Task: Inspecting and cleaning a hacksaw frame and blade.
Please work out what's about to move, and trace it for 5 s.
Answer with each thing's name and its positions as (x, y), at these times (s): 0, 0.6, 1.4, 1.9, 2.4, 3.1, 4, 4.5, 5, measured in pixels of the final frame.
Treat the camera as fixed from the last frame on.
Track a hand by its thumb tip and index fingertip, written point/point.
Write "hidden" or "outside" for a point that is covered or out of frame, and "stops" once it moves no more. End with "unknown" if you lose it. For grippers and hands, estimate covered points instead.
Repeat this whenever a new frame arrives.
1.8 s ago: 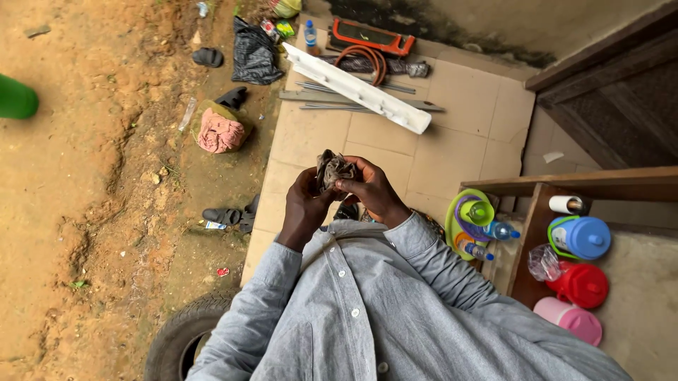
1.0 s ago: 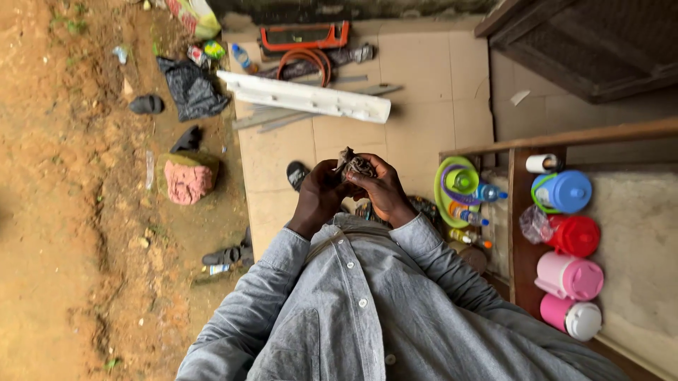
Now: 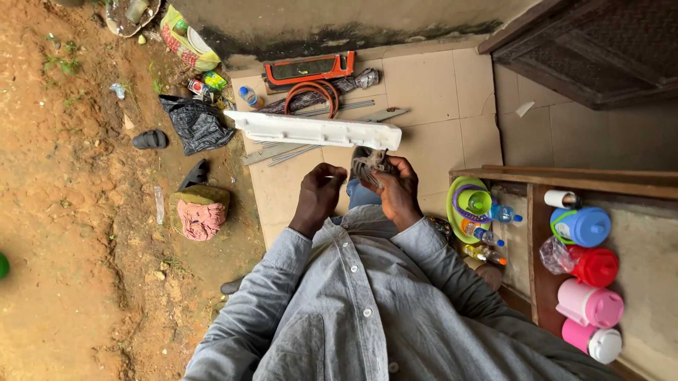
crumpled grey-brown rag: (368, 166) (375, 104) (361, 96) (342, 86) (339, 94) (350, 84) (385, 105) (359, 139) (315, 174)
orange hacksaw: (309, 71) (309, 71) (309, 71) (309, 71) (309, 71) (330, 60) (321, 105) (274, 167) (266, 222)
left hand: (340, 169)/(343, 175) (361, 103)/(351, 107) (339, 65)/(325, 65) (332, 71)/(316, 64) (324, 82)/(315, 78) (321, 94)/(313, 93) (340, 106)/(343, 104) (306, 153)/(310, 143) (304, 204)/(306, 193)
right hand: (376, 171)/(383, 159) (389, 100)/(384, 89) (363, 78)/(363, 83) (346, 73)/(345, 79) (345, 80)/(341, 82) (353, 72)/(351, 73) (384, 90)/(378, 95) (354, 123)/(349, 119) (323, 182)/(318, 164)

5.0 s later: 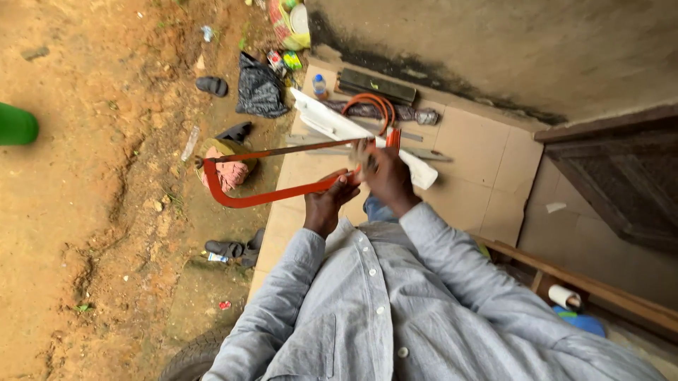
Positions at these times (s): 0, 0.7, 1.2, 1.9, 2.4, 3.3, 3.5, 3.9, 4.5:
crumpled grey-brown rag: (362, 155) (374, 142) (383, 149) (390, 160) (434, 122) (426, 146) (440, 122) (433, 142) (416, 125)
orange hacksaw: (302, 176) (308, 165) (322, 158) (331, 154) (336, 162) (324, 156) (332, 152) (321, 153) (331, 148)
left hand: (341, 176)/(345, 169) (346, 166)/(351, 158) (361, 161)/(365, 153) (368, 160)/(373, 151) (372, 171)/(376, 163) (364, 163)/(368, 155) (362, 164)/(368, 156) (360, 160)/(363, 150) (376, 160)/(377, 151)
right hand: (366, 164)/(369, 148) (377, 154)/(379, 138) (387, 155)/(388, 138) (389, 161)/(396, 159) (436, 138)/(439, 127) (425, 152)/(428, 133) (443, 118)/(444, 108) (429, 136)/(430, 140) (412, 135)/(418, 119)

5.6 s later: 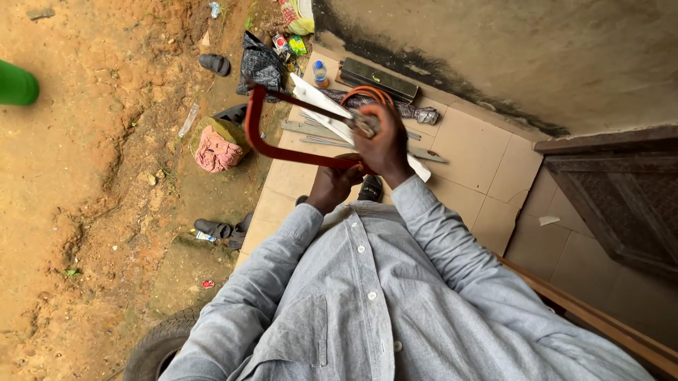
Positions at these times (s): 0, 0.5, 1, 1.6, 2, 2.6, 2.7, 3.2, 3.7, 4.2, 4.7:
crumpled grey-brown rag: (363, 124) (344, 124) (366, 155) (344, 155) (379, 128) (360, 158) (361, 154) (367, 135) (359, 144) (359, 143) (403, 141)
orange hacksaw: (316, 133) (317, 123) (316, 125) (366, 133) (349, 126) (351, 124) (355, 110) (375, 115) (366, 117) (362, 117) (313, 128)
left hand: (358, 167)/(362, 160) (359, 170)/(364, 167) (355, 156)/(338, 128) (327, 143)/(342, 155) (315, 137)/(335, 142) (335, 137)/(348, 148) (351, 140)/(358, 142) (326, 150)/(341, 158) (332, 145)/(341, 145) (325, 144)/(332, 144) (271, 140)/(290, 139)
right hand: (357, 131)/(366, 115) (338, 128)/(343, 114) (367, 169)/(361, 144) (350, 158)/(344, 136) (377, 153)/(365, 130) (356, 155)/(362, 134) (355, 146)/(361, 127) (372, 143)/(371, 116) (366, 140)/(370, 121) (369, 136)/(370, 118) (411, 133)/(409, 120)

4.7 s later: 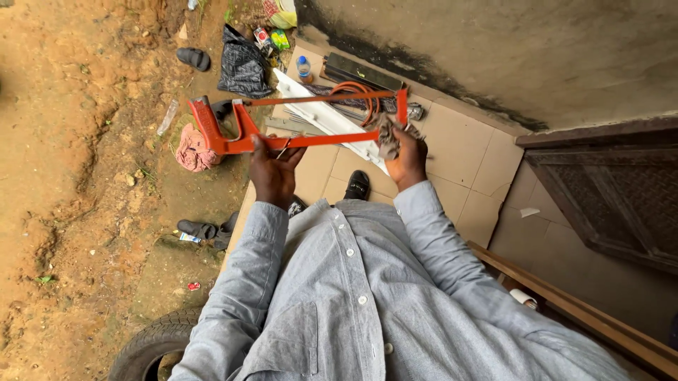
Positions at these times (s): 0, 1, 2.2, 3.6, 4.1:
crumpled grey-brown rag: (391, 137) (407, 144) (380, 141) (302, 133) (230, 171)
orange hacksaw: (300, 125) (310, 135) (283, 149) (234, 180) (251, 182)
left hand: (256, 137)/(276, 137) (269, 137)/(281, 143) (244, 158)/(256, 161) (215, 201)/(231, 195) (242, 204)/(249, 199)
right hand: (399, 128)/(396, 116) (410, 136)/(416, 122) (368, 155)/(377, 145) (291, 141)/(292, 131) (233, 189)/(223, 177)

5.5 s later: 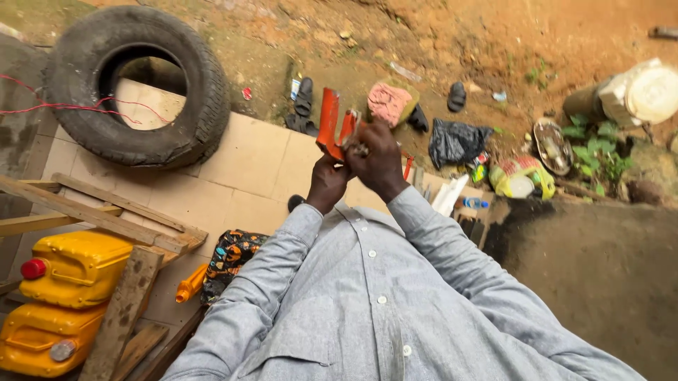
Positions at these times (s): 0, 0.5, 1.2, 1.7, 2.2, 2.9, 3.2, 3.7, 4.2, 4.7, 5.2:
crumpled grey-brown rag: (357, 146) (295, 124) (269, 110) (218, 152) (146, 177) outside outside outside outside outside outside
orange hacksaw: (358, 141) (274, 105) (235, 61) (164, 131) (57, 202) outside outside outside outside outside outside
left hand: (353, 162)/(355, 158) (279, 133)/(280, 129) (267, 143)/(264, 139) (202, 169)/(200, 158) (117, 222)/(118, 211) outside outside outside outside outside outside
right hand: (351, 147)/(358, 137) (305, 114)/(290, 111) (258, 103)/(252, 102) (197, 134)/(190, 140) (118, 145)/(107, 157) outside outside outside outside outside outside

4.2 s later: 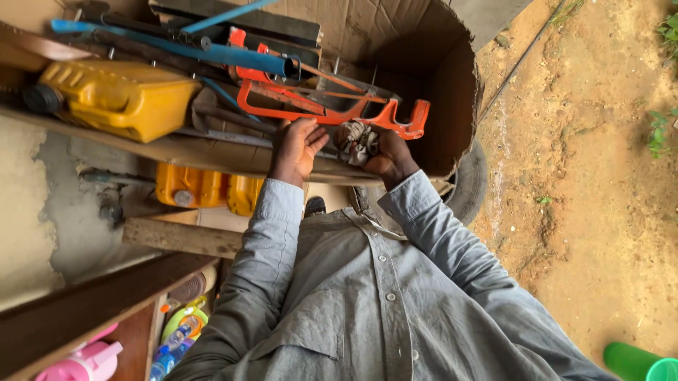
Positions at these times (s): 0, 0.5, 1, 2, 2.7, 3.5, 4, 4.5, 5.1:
crumpled grey-brown rag: (356, 142) (340, 133) (354, 137) (490, 280) outside outside outside outside outside
orange hacksaw: (333, 105) (322, 84) (319, 77) (379, 121) hidden hidden hidden hidden hidden
left hand: (312, 121)/(305, 115) (307, 104)/(285, 93) (345, 126)/(338, 111) (495, 291)/(493, 267) outside outside outside outside outside
right hand: (369, 122)/(355, 124) (353, 116)/(348, 121) (347, 115)/(344, 114) (491, 286)/(512, 276) outside outside outside outside outside

